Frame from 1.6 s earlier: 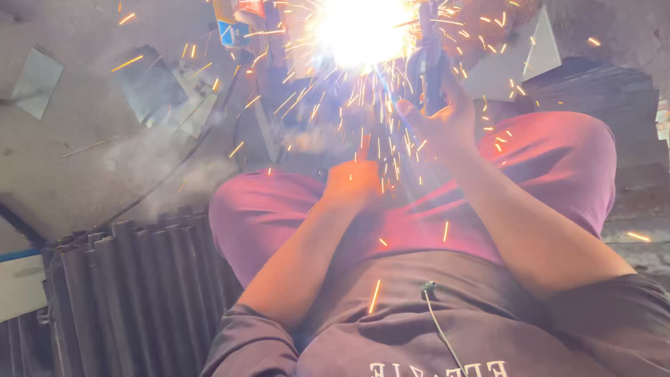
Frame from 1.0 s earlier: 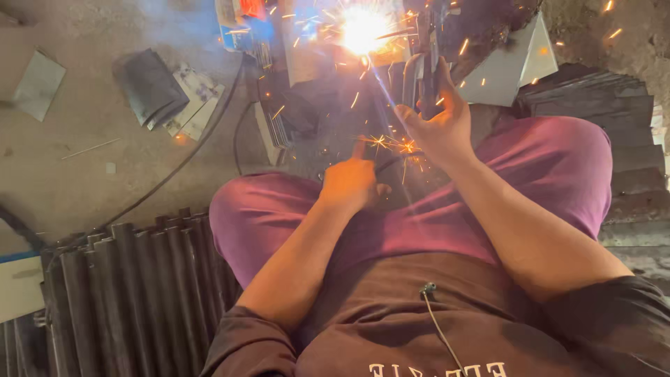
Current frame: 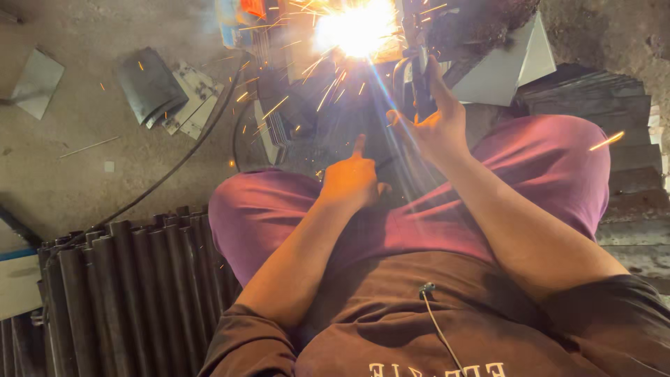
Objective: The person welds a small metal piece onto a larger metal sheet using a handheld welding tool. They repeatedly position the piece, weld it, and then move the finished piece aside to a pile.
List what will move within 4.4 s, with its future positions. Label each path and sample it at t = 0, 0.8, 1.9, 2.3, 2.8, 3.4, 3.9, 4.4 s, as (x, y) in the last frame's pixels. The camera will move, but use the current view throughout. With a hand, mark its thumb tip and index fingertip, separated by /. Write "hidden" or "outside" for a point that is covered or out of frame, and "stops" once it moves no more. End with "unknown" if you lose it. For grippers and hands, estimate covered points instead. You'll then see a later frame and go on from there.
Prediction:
welding electrode holder: (417, 69) (415, 68) (338, 71) (347, 69) (356, 83) (349, 70) stops
left hand: (386, 191)/(367, 172) (385, 192)/(368, 172) (442, 193)/(446, 147) (443, 183)/(447, 157) (441, 184)/(442, 168) (436, 189)/(431, 183) (439, 189)/(437, 174) (438, 191)/(430, 184)
right hand: (390, 115)/(435, 55) (395, 109)/(429, 54) (364, 114)/(351, 85) (373, 109)/(352, 65) (374, 103)/(346, 69) (372, 104)/(350, 57) (371, 107)/(363, 58) (373, 105)/(361, 58)

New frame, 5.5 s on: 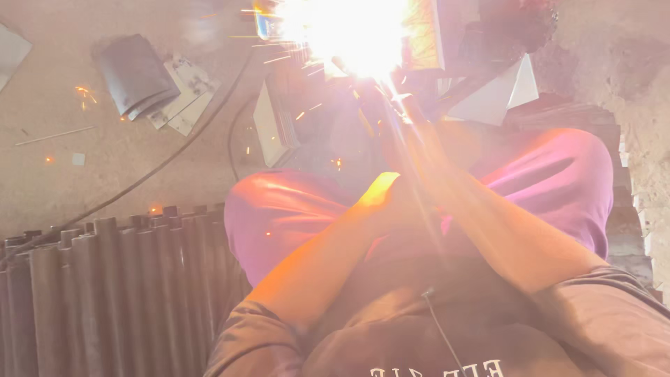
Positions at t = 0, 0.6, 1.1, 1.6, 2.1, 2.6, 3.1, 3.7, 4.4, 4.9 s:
welding electrode holder: (374, 96) (374, 94) (369, 90) (372, 91) (375, 89) (376, 85) (496, 30) (494, 40) (438, 60) (404, 51)
white metal sheet with welded bracket: (399, 21) (399, 21) (399, 21) (399, 21) (399, 21) (399, 21) (399, 21) (399, 21) (405, 27) (420, 17)
left hand: (444, 211)/(447, 191) (439, 212)/(436, 202) (436, 209)/(434, 198) (433, 205)/(433, 195) (420, 204)/(420, 192) (411, 204)/(407, 188) (385, 144)/(379, 151) (336, 120)/(362, 121) (285, 94)/(301, 114) (275, 111)/(273, 117)
right hand: (383, 129)/(380, 107) (389, 124)/(387, 100) (388, 119)/(388, 102) (385, 123)/(381, 98) (395, 108)/(391, 95) (385, 118)/(388, 75) (505, 52)/(520, 4) (481, 59)/(491, 31) (426, 92)/(453, 58) (395, 83)/(416, 48)

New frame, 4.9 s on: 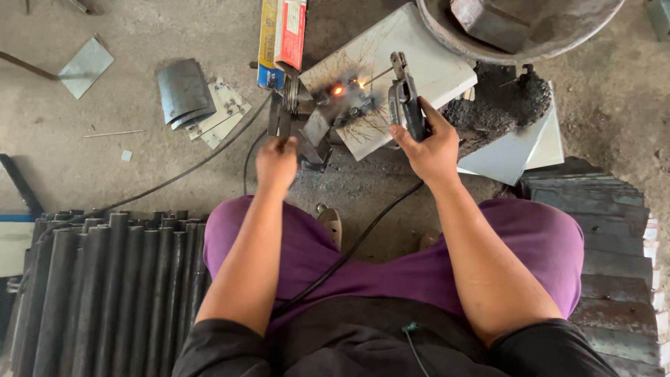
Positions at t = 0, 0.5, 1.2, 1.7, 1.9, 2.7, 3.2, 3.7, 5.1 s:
welding electrode holder: (406, 98) (402, 96) (400, 96) (397, 96) (392, 96) (389, 98) (391, 97) (540, 120) hidden
white metal sheet with welded bracket: (387, 80) (387, 80) (387, 80) (387, 80) (387, 80) (387, 80) (387, 80) (387, 80) (407, 92)
left hand: (291, 138)/(290, 142) (257, 140)/(253, 142) (249, 201)/(232, 190) (226, 216)/(221, 211) (225, 214)/(224, 208) (224, 212)/(223, 205) (256, 202)/(242, 200) (313, 267)/(315, 255) (349, 76)/(366, 91)
right hand: (394, 126)/(419, 96) (388, 127)/(403, 94) (387, 128)/(403, 93) (383, 128)/(401, 92) (377, 130)/(395, 92) (374, 131)/(393, 93) (386, 120)/(404, 89) (575, 114)/(531, 118) (642, 188)/(630, 184)

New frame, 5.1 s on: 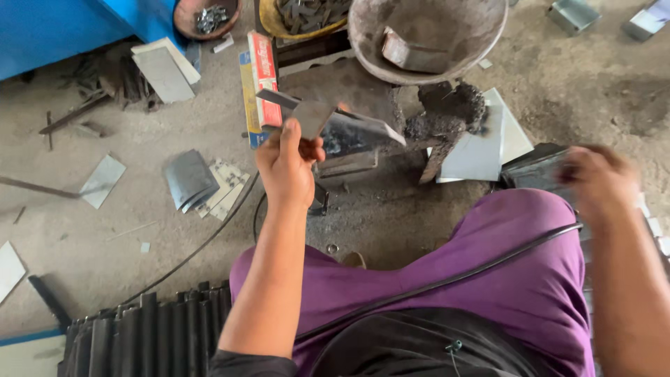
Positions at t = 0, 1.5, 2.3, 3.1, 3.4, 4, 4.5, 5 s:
white metal sheet with welded bracket: (337, 124) (634, 143) (508, 163) stops
plain white metal sheet: (266, 209) (266, 209) (266, 209) (266, 209) (272, 190) (267, 207) (271, 205) (262, 204)
left hand: (290, 123)/(309, 131) (344, 169)/(347, 171) (276, 189)/(276, 188) (296, 192)/(294, 198) (307, 212)/(299, 218) (311, 228)/(298, 231) (306, 224)/(291, 230) (291, 224)/(282, 226)
right hand: (581, 154)/(572, 153) outside (564, 173)/(555, 177) (576, 185)/(592, 176) (556, 221)/(557, 191) (541, 188)/(547, 152) (560, 190)/(567, 161) (572, 188)/(573, 160)

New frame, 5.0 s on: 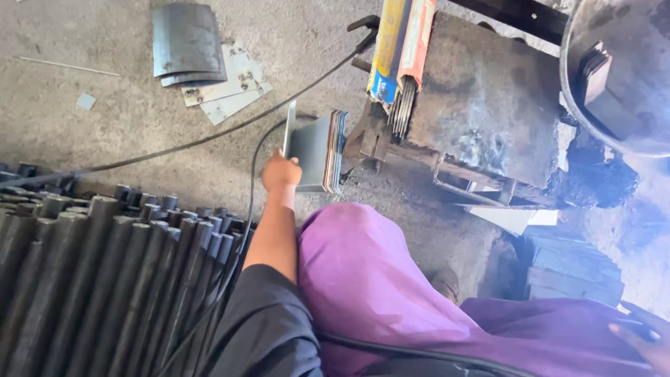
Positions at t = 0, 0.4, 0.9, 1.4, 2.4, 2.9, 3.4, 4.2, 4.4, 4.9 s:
plain white metal sheet: (290, 134) (270, 157) (326, 79) (545, 142) (553, 128) (566, 130) (577, 143) stops
bent dark metal bracket: (607, 94) (607, 94) (607, 94) (607, 94) (641, 96) (654, 104) (567, 245) (442, 155) (433, 143) (481, 170)
left hand: (295, 160)/(281, 155) (259, 167)/(255, 172) (281, 173)/(276, 165) (489, 183)/(520, 179) (503, 201)/(513, 175) (515, 198)/(524, 174) (559, 259)/(583, 248) (452, 177)/(453, 182) (455, 176)/(455, 182) (493, 203)/(491, 195)
right hand: (597, 317)/(611, 289) (614, 325)/(631, 304) (605, 302)/(609, 276) outside (654, 145)/outside outside (611, 277)/(632, 264) (608, 219)/(598, 211) (610, 223)/(600, 212) outside

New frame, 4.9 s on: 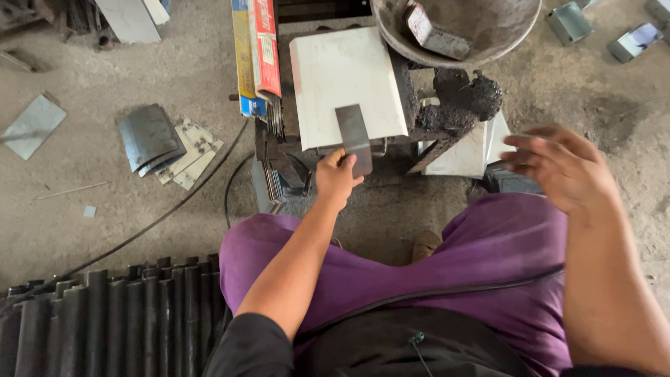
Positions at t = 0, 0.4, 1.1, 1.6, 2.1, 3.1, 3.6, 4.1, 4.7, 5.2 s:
left hand: (355, 155)/(356, 151) (356, 151)/(352, 145) (350, 152)/(346, 146) (350, 151)/(342, 141) stops
right hand: (543, 144)/(530, 140) (504, 147)/(495, 145) (408, 125)/(419, 127) (407, 128)/(420, 128) (409, 127)/(422, 129) (546, 133)/(552, 128) (574, 238)/(568, 244) (560, 228)/(554, 228) (649, 147)/(639, 147) (496, 121)/(506, 106)

